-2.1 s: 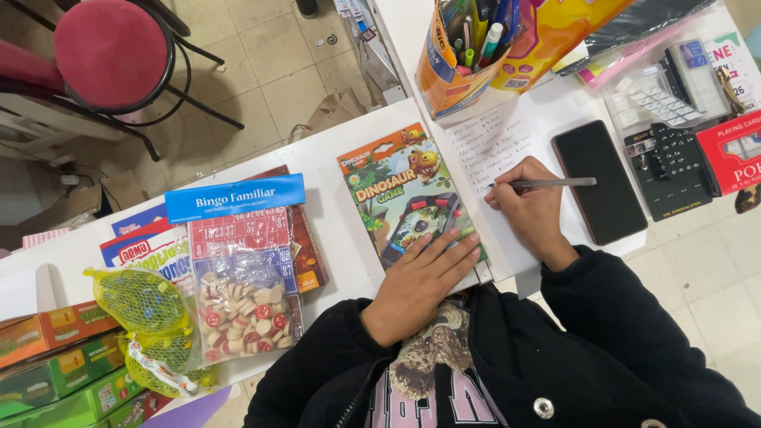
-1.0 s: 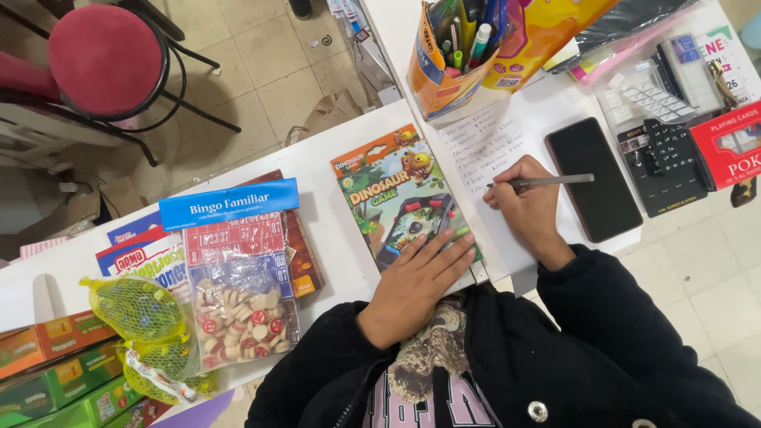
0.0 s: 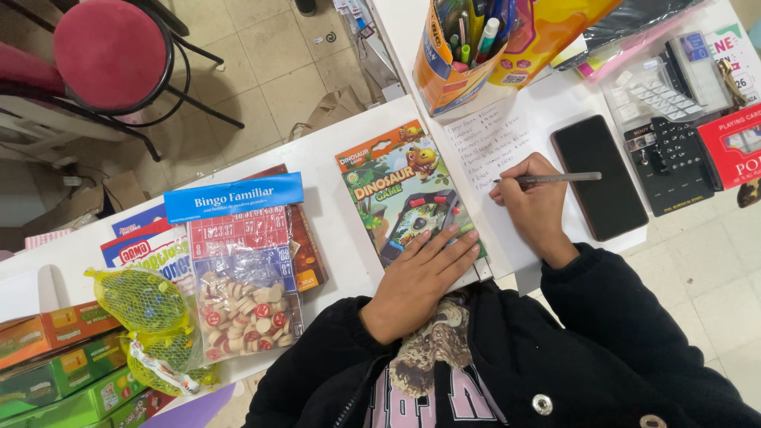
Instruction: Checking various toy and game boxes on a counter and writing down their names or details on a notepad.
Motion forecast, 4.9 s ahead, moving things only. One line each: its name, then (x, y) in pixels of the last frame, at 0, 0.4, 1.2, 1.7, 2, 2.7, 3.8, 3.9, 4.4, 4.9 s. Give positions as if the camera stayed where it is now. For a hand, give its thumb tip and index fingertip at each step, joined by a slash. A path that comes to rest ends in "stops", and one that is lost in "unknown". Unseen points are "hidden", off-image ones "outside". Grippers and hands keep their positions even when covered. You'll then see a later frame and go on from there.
gray pen: (548, 178) (554, 172) (550, 177) (550, 179) (554, 176) (560, 175) stops
right hand: (504, 180)/(500, 183) (511, 179)/(509, 177) (507, 178)/(504, 179) (507, 179)/(503, 181) (511, 178)/(507, 179) (513, 178)/(511, 179) stops

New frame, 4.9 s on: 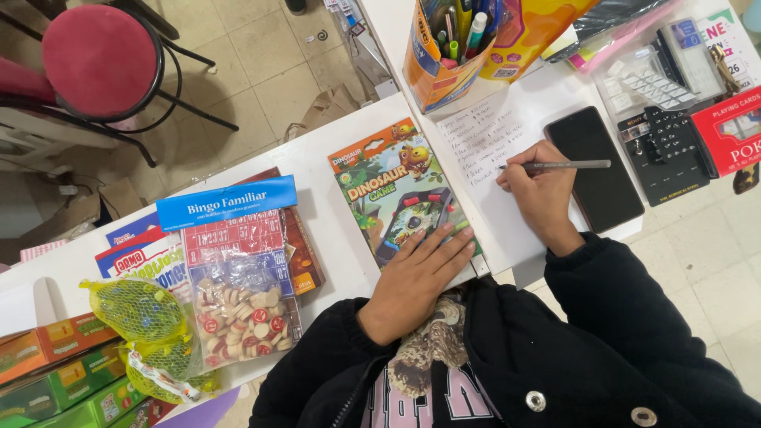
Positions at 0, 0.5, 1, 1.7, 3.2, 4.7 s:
gray pen: (555, 165) (556, 166) (560, 165) (563, 165) (568, 159) (522, 230)
left hand: (446, 271)/(476, 243) (445, 270)/(477, 243) (447, 270)/(477, 243) (445, 269)/(475, 243) (446, 272)/(476, 245) (452, 292)/(433, 230)
right hand: (509, 169)/(508, 170) (511, 169)/(508, 169) (514, 168)/(512, 169) (517, 165)/(515, 166) (523, 161)/(523, 162) (477, 224)/(483, 197)

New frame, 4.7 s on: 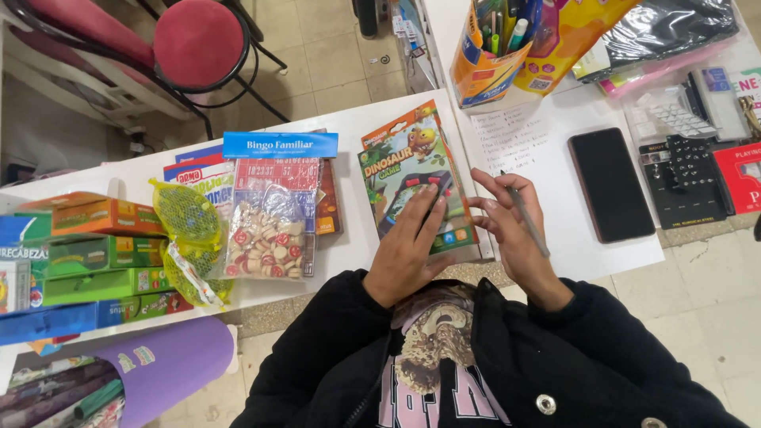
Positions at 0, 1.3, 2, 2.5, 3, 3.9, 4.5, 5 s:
gray pen: (526, 214) (559, 268) (595, 172) (586, 154) (585, 163) (588, 167) (592, 165) (596, 165)
Dinosaur Game box: (417, 185) (463, 244) (404, 167) (409, 205) stops
left hand: (455, 268)/(447, 199) (444, 277)/(458, 250) (436, 204)/(441, 159) (477, 280)/(482, 213) (480, 267)/(484, 216) stops
right hand: (486, 201)/(497, 182) (532, 238)/(523, 197) (543, 185)/(541, 179) (546, 154)/(545, 154) (546, 159)/(547, 159) (550, 161)/(551, 162) stops

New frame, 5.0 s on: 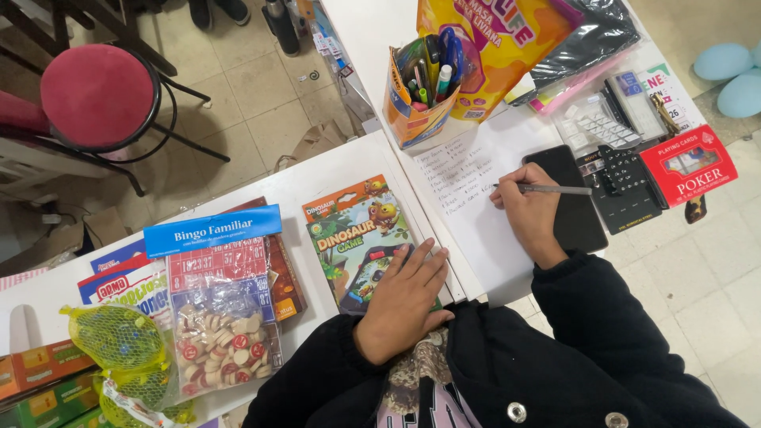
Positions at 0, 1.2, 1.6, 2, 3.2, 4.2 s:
gray pen: (542, 188) (479, 234) (431, 288) (466, 283) outside outside
Dinosaur Game box: (367, 247) (367, 247) (364, 262) (373, 252) (656, 152) (673, 148)
left hand: (451, 314)/(445, 264) (416, 336)/(424, 265) (407, 333)/(393, 278) (436, 311)/(448, 288) (698, 235)/(630, 184) (706, 267)/(688, 237)
right hand: (502, 185)/(503, 186) (460, 230)/(444, 218) (422, 298)/(409, 272) (464, 294)/(451, 262) (733, 194)/(740, 156) (724, 231)/(739, 209)

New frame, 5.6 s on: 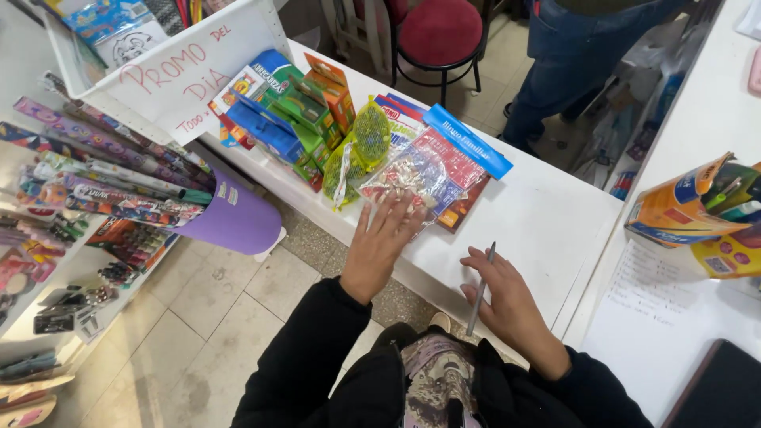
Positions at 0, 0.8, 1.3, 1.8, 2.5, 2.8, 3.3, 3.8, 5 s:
gray pen: (480, 289) (506, 287) (564, 376) (562, 385) (537, 318) (569, 324) (550, 326) (549, 324) (616, 365)
Bingo Familiar bag: (430, 170) (498, 199) (525, 282) (559, 284) (577, 241) (542, 251) (550, 244) (554, 239) (554, 239)
left hand: (388, 241)/(422, 213) (424, 234)/(440, 209) (496, 265)/(510, 272) (544, 243)/(546, 264) (548, 284)/(555, 292) (523, 263)/(524, 255) (507, 324)/(556, 288) (524, 326)/(563, 278) (547, 316)/(578, 279)
right hand: (463, 289)/(461, 262) (482, 254)/(498, 229) (550, 322)/(560, 311) (524, 345)/(554, 329) (511, 304)/(566, 274) (542, 304)/(585, 288) (540, 313)/(555, 296) (538, 311)/(549, 312) (635, 340)/(619, 303)

